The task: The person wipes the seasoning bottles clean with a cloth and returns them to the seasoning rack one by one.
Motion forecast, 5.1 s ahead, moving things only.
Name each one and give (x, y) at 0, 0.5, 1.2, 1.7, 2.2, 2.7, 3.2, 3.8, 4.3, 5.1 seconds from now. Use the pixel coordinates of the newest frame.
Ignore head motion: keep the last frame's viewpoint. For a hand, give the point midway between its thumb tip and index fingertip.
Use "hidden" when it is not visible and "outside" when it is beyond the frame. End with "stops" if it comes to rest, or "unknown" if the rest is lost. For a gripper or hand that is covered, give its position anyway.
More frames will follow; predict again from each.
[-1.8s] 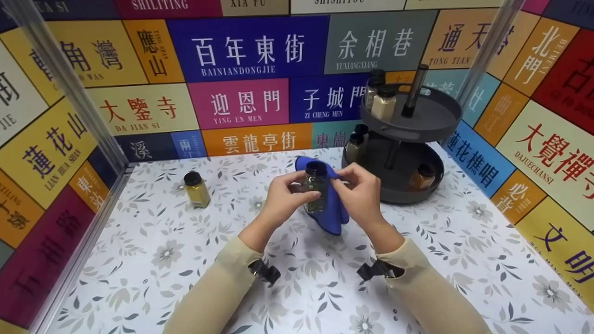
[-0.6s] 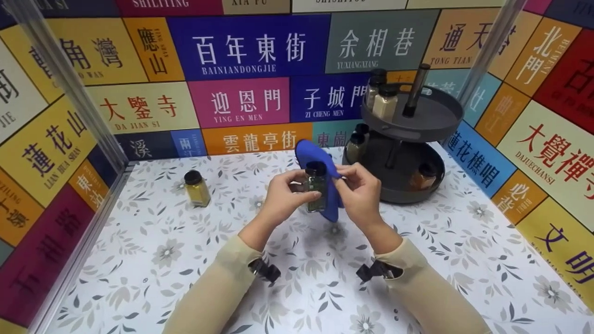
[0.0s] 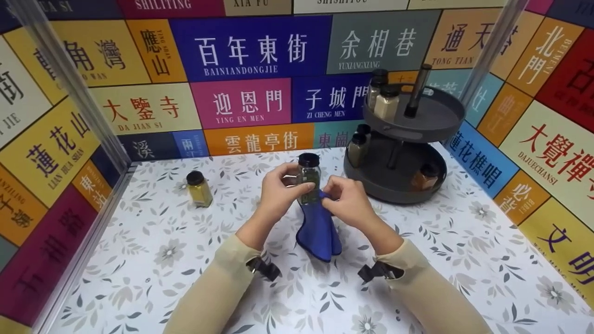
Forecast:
green seasoning bottle with black cap: (309, 179) (322, 190) (308, 178) (318, 187) (307, 177) (318, 187) (307, 177) (319, 188) (309, 179) (319, 186)
blue cloth: (317, 227) (333, 180) (322, 225) (331, 183) (318, 225) (331, 185) (319, 226) (331, 203) (320, 219) (331, 182)
left hand: (314, 171) (328, 185) (314, 171) (324, 182) (313, 170) (323, 179) (312, 169) (324, 180) (314, 171) (324, 179)
right hand: (331, 192) (343, 171) (331, 190) (341, 171) (329, 190) (342, 171) (330, 191) (341, 173) (330, 185) (342, 170)

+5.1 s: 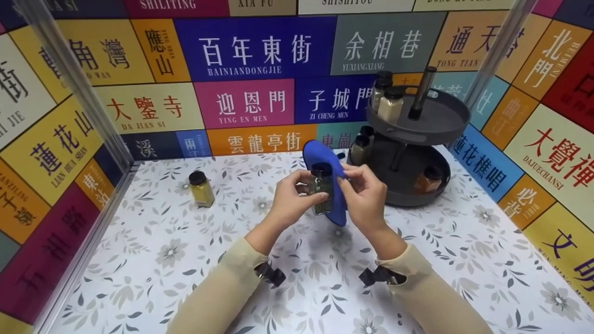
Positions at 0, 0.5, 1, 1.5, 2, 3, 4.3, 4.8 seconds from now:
green seasoning bottle with black cap: (321, 187) (313, 180) (303, 196) (299, 203) (302, 205) (315, 185) stops
blue cloth: (334, 184) (322, 229) (342, 196) (338, 198) (336, 199) (329, 209) (327, 216) (327, 224)
left hand: (327, 181) (318, 173) (306, 191) (304, 199) (306, 202) (321, 180) (321, 174) (323, 175)
right hand: (345, 172) (334, 190) (358, 166) (357, 165) (354, 169) (337, 179) (335, 182) (337, 184)

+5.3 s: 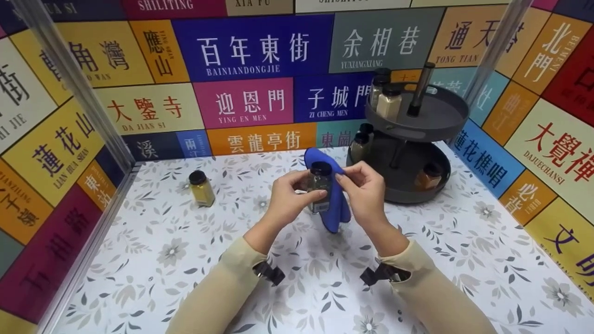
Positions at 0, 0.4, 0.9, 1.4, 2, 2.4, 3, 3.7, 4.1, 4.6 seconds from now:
green seasoning bottle with black cap: (320, 186) (307, 175) (320, 186) (311, 179) (320, 185) (312, 180) (317, 184) (305, 175) (320, 185) (307, 175)
blue cloth: (333, 194) (320, 215) (333, 188) (321, 220) (334, 183) (324, 212) (331, 194) (312, 220) (334, 187) (318, 217)
left hand: (328, 177) (314, 166) (328, 176) (318, 171) (328, 176) (319, 171) (325, 174) (312, 165) (327, 176) (313, 166)
right hand: (344, 170) (332, 183) (344, 170) (332, 184) (348, 169) (334, 179) (342, 173) (326, 188) (345, 170) (328, 187)

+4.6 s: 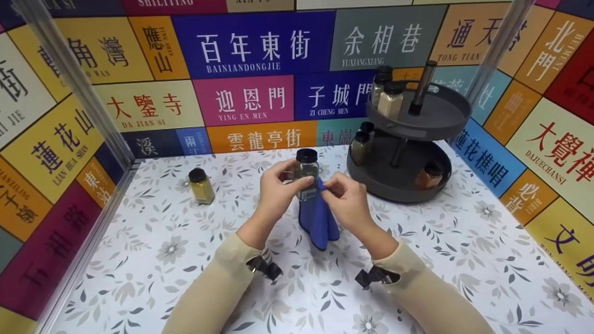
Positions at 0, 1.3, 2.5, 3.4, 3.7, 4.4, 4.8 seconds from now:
green seasoning bottle with black cap: (307, 173) (305, 176) (303, 201) (318, 189) (311, 181) (321, 188) (310, 178)
blue cloth: (318, 215) (321, 218) (342, 192) (332, 200) (327, 216) (337, 196) (320, 215)
left hand: (314, 164) (310, 167) (307, 196) (323, 184) (317, 174) (327, 181) (315, 169)
right hand: (328, 185) (330, 186) (360, 161) (339, 173) (334, 184) (347, 169) (333, 182)

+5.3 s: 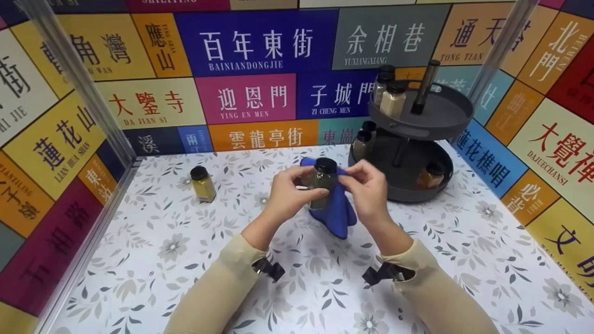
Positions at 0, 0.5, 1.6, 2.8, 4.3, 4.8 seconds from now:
green seasoning bottle with black cap: (322, 184) (313, 180) (313, 182) (322, 184) (303, 168) (299, 165)
blue cloth: (337, 205) (330, 197) (336, 199) (337, 188) (331, 203) (320, 210)
left hand: (328, 175) (321, 176) (323, 177) (329, 177) (309, 161) (303, 157)

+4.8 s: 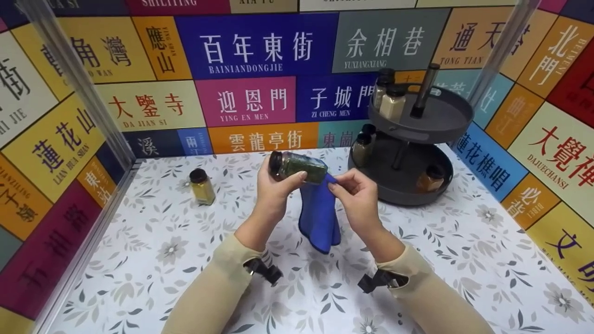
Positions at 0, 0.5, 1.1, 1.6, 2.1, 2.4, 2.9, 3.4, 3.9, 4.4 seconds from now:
green seasoning bottle with black cap: (299, 168) (304, 170) (304, 171) (308, 174) (305, 173) (300, 169) (300, 171) (295, 170) (310, 182) (334, 176)
blue cloth: (319, 213) (322, 210) (325, 209) (329, 201) (329, 203) (311, 216) (314, 219) (314, 232) (319, 233) (319, 233)
left hand: (303, 160) (309, 164) (310, 164) (313, 166) (310, 165) (305, 163) (307, 164) (301, 165) (320, 179) (341, 174)
right hand: (336, 178) (336, 178) (338, 178) (342, 175) (340, 175) (335, 180) (328, 185) (340, 192) (372, 175) (378, 178)

